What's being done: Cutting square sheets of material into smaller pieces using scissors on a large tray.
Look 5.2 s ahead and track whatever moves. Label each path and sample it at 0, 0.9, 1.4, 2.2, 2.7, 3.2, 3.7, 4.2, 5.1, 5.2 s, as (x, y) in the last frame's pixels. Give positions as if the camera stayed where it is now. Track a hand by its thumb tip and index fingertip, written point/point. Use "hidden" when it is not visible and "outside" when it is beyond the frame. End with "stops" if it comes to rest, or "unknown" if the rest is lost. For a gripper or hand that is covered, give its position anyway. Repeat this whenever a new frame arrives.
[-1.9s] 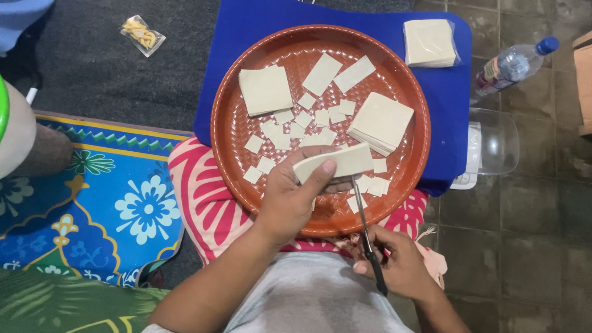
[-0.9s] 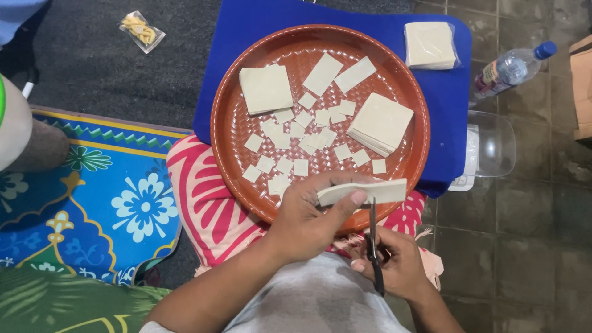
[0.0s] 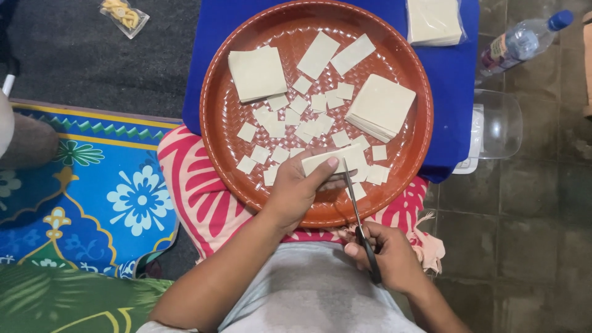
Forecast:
black-handled scissors: (361, 229) (360, 231) (361, 230) (363, 232) (365, 232) (366, 230) (366, 230) (366, 216) (357, 234) (357, 234)
cream sheet strip: (334, 161) (335, 164) (334, 165) (336, 165) (337, 168) (332, 172) (331, 174) (332, 159) stops
left hand: (333, 162)/(338, 153) (336, 167)/(341, 154) (336, 168)/(343, 156) (337, 170)/(343, 156) (339, 172)/(348, 156) (340, 175)/(349, 163) (342, 177)/(350, 167) (332, 153)/(342, 154) (315, 151)/(345, 142) (317, 149)/(346, 140)
right hand: (348, 248)/(356, 253) (343, 250)/(369, 258) (345, 249)/(369, 259) (349, 254)/(362, 259) (350, 256)/(358, 257) (353, 257)/(362, 256) (354, 254)/(366, 258) (355, 226)/(361, 245) (349, 265)/(362, 264) (348, 266)/(364, 264)

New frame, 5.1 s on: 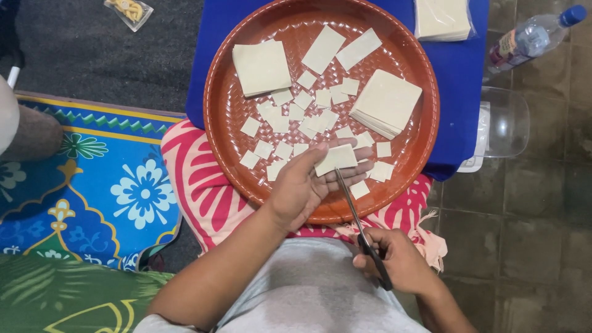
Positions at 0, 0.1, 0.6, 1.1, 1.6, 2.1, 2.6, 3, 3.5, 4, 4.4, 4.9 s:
black-handled scissors: (362, 233) (361, 233) (361, 233) (363, 232) (360, 233) (361, 233) (360, 231) (359, 231) (360, 231) (355, 233) (397, 236) (387, 230)
cream sheet strip: (337, 159) (339, 159) (343, 163) (350, 170) (351, 172) (350, 172) (350, 171) (349, 172) (351, 176) (334, 159) (322, 156) (322, 160)
left hand: (321, 149)/(352, 140) (324, 146)/(353, 138) (328, 149)/(358, 142) (335, 156)/(368, 151) (337, 156)/(369, 153) (336, 156)/(369, 153) (335, 154)/(368, 151) (334, 154)/(368, 153) (338, 158)/(372, 155) (310, 142)/(342, 139) (315, 153)/(332, 138) (323, 156)/(331, 147)
right hand: (353, 264)/(366, 263) (352, 265)/(368, 264) (351, 265)/(365, 262) (348, 263)/(359, 259) (345, 262)/(361, 261) (347, 263)/(359, 261) (345, 259)/(360, 259) (344, 258)/(361, 260) (345, 257)/(360, 258) (349, 262)/(365, 266) (372, 244)/(378, 238) (365, 230)/(373, 230)

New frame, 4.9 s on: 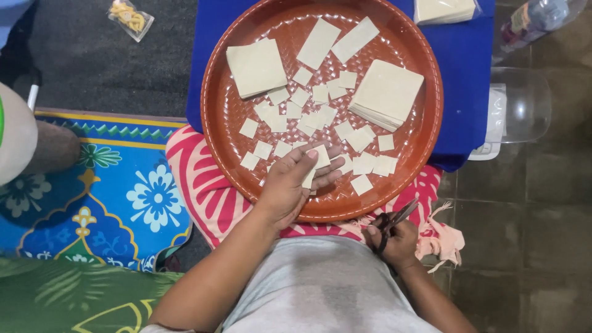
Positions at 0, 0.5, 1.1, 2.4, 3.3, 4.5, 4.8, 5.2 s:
cream sheet strip: (319, 156) (330, 168) (344, 189) stops
thin stack of square sheets: (256, 68) (256, 68) (256, 68) (259, 63) (264, 72) (269, 76) (266, 82) (265, 90)
left hand: (312, 153)/(322, 143) (328, 165)/(328, 154) (329, 169)/(342, 156) (265, 96)/(268, 82) (263, 90)/(273, 35) (266, 112)/(281, 33) (272, 106)/(265, 33) (256, 88)/(255, 71)

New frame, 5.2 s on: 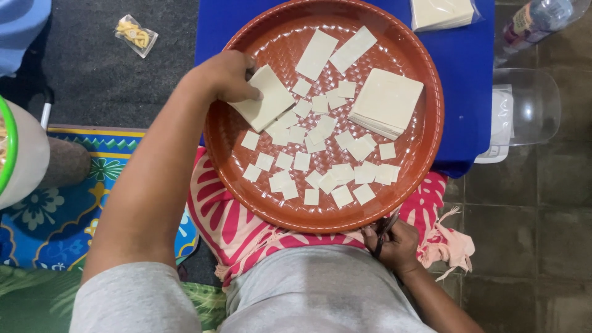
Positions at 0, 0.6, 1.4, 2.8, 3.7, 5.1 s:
thin stack of square sheets: (264, 98) (272, 82) (265, 51) stops
left hand: (251, 98)/(250, 81) (263, 86)/(261, 70) (256, 40)/(253, 38) (292, 80)/(287, 44) (260, 57)/(250, 54) (249, 53)/(252, 51)

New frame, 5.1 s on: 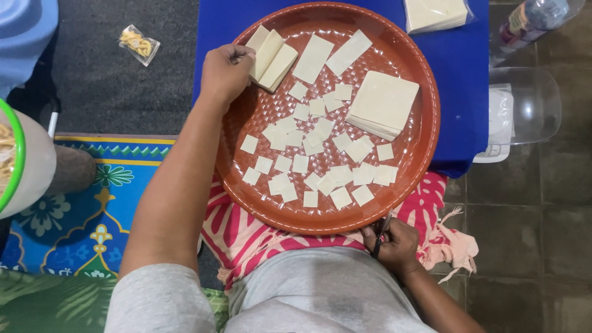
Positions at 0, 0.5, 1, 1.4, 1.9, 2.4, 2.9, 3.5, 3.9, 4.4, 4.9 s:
left hand: (249, 58)/(253, 56) (274, 73)/(269, 63) (364, 117)/(373, 96) (374, 134)/(387, 115) (362, 129)/(395, 99) (372, 112)/(385, 89) (373, 105)/(380, 88) (374, 91)/(374, 94) (351, 119)/(364, 101) (276, 81)/(270, 68) (274, 80)/(268, 69)

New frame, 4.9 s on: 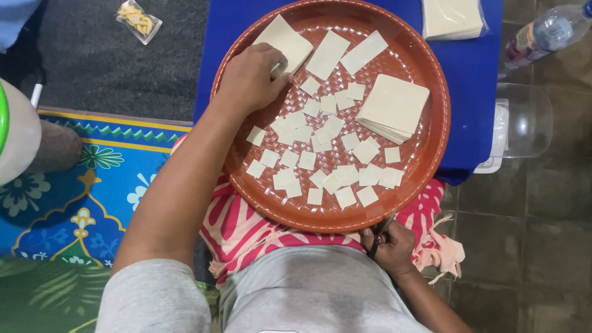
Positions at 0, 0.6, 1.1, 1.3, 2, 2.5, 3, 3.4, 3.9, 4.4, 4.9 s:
thin stack of square sheets: (281, 47) (285, 46) (286, 47) (286, 48) (292, 56) stops
left hand: (285, 76)/(279, 65) (282, 78)/(281, 65) (280, 76)/(281, 66) (279, 74)/(281, 64) (272, 34)/(288, 5) (273, 37)/(275, 18) (276, 35)/(277, 20) (274, 37)/(275, 23) (278, 38)/(280, 28) (275, 38)/(277, 38) (292, 48)/(292, 49)

